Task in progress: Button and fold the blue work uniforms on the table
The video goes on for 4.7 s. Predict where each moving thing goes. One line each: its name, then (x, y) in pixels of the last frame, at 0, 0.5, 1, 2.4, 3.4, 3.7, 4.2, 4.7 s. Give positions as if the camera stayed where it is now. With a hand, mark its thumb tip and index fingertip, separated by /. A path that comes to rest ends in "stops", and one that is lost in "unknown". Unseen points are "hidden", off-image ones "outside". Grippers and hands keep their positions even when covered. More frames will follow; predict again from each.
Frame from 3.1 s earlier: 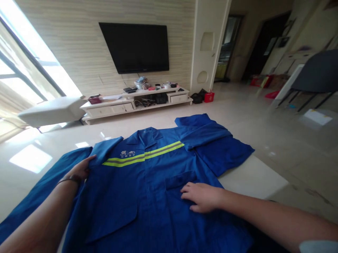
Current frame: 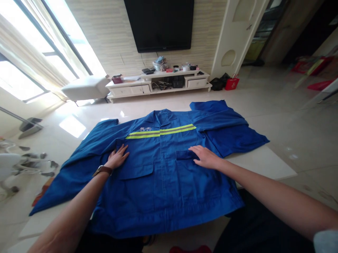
left hand: (130, 151)/(129, 145) (156, 182)/(158, 162) (161, 200)/(162, 166) (171, 206)/(156, 218) (177, 193)/(172, 209) (170, 192)/(167, 193) (171, 196)/(169, 202) (169, 190)/(173, 193)
right hand: (195, 160)/(188, 150) (179, 204)/(167, 193) (177, 206)/(179, 204) (173, 196)/(173, 199) (177, 185)/(180, 192) (176, 183)/(179, 190) (175, 183)/(179, 192) (176, 184)/(176, 191)

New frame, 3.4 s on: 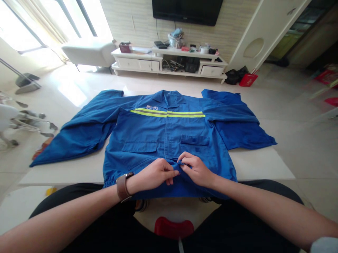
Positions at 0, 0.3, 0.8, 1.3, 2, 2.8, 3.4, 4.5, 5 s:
left hand: (181, 172)/(173, 185) (174, 171)/(170, 171) (175, 174)/(172, 179) (173, 169)/(175, 172) (177, 169)/(179, 169) (177, 170)/(176, 172) (175, 167)/(178, 170) (167, 198)/(166, 199) (162, 164)/(164, 163)
right hand: (181, 165)/(183, 172) (181, 163)/(183, 170) (180, 163)/(182, 172) (180, 164)/(179, 170) (181, 163)/(182, 169) (182, 161)/(185, 170) (182, 161)/(185, 169) (200, 141)/(202, 147) (178, 159)/(176, 158)

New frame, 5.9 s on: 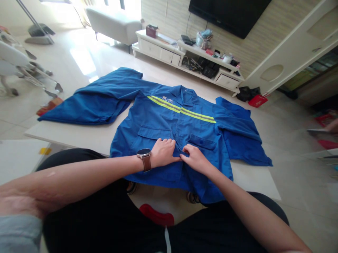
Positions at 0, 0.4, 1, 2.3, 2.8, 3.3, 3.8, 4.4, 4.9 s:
blue work jacket with yellow reflective stripes: (177, 132) (178, 132) (177, 133) (177, 136) (176, 140) (176, 147) stops
left hand: (182, 157)/(173, 149) (181, 156)/(176, 150) (175, 147)/(178, 150) (171, 159)/(168, 158) (183, 144)/(178, 139) (180, 141)/(179, 147) (177, 144)/(175, 150) (177, 149)/(175, 155) (188, 154)/(178, 149)
right hand: (182, 155)/(184, 155) (182, 153)/(184, 155) (184, 149)/(183, 151) (182, 137)/(181, 138) (185, 140)/(184, 143) (189, 142)/(187, 143) (183, 146)/(189, 148) (192, 133)/(195, 135) (203, 162)/(211, 170)

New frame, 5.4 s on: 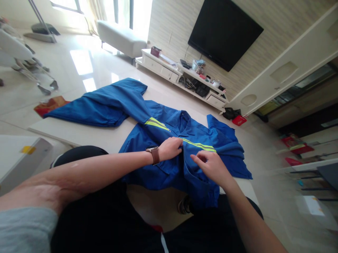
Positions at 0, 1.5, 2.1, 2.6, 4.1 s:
left hand: (179, 148)/(180, 149) (180, 151)/(180, 153) (181, 151)/(181, 153) (165, 160)/(165, 163) (178, 145)/(183, 146)
right hand: (190, 156)/(198, 165) (185, 152)/(182, 153) (186, 148)/(182, 149) (204, 156)/(199, 153) (190, 144)/(186, 144)

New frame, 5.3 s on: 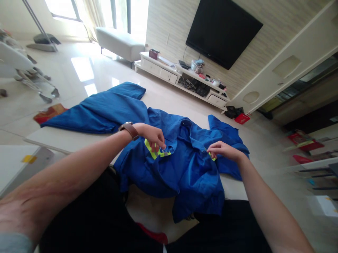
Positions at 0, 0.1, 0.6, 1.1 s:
left hand: (164, 147)/(161, 149) (164, 130)/(164, 130) (151, 105)/(147, 106) (167, 121)/(161, 111)
right hand: (208, 149)/(208, 153) (212, 144)/(211, 146) (218, 131)/(217, 131) (200, 132)/(203, 129)

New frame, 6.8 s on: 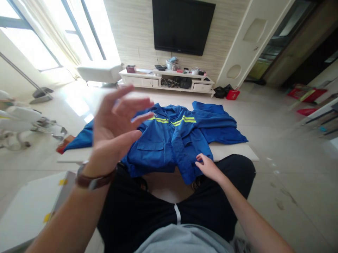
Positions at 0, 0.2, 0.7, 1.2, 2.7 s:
left hand: (138, 126)/(140, 115) (167, 160)/(166, 159) (170, 174)/(168, 173) (171, 173)/(168, 173) (174, 184)/(175, 181)
right hand: (196, 163)/(196, 160) (190, 175)/(191, 168) (193, 169)/(197, 164) (193, 172)/(196, 166) (179, 182)/(174, 183)

